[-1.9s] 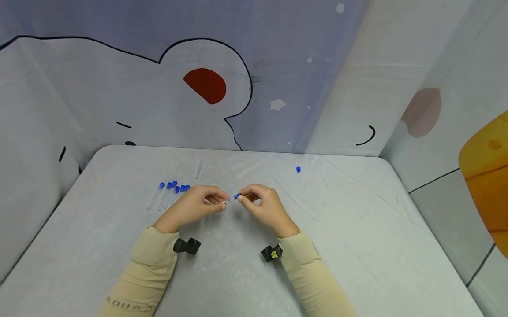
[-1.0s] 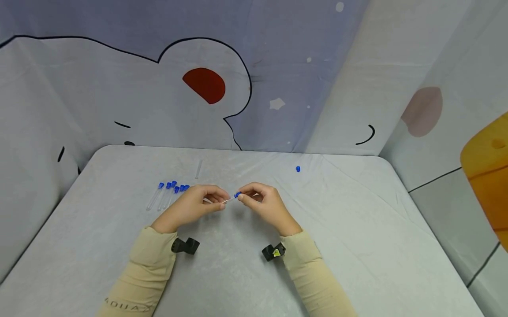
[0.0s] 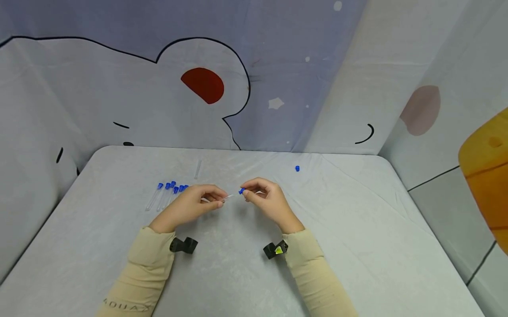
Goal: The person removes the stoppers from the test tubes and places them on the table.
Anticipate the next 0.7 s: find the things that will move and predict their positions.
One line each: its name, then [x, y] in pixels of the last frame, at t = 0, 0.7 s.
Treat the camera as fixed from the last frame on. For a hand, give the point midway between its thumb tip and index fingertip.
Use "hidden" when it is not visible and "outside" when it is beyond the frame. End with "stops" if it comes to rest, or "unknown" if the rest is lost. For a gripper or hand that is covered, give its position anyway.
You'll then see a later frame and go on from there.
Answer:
clear test tube: [227, 197] [216, 190]
blue stopper: [241, 191] [253, 186]
left hand: [223, 199] [213, 188]
right hand: [240, 189] [250, 184]

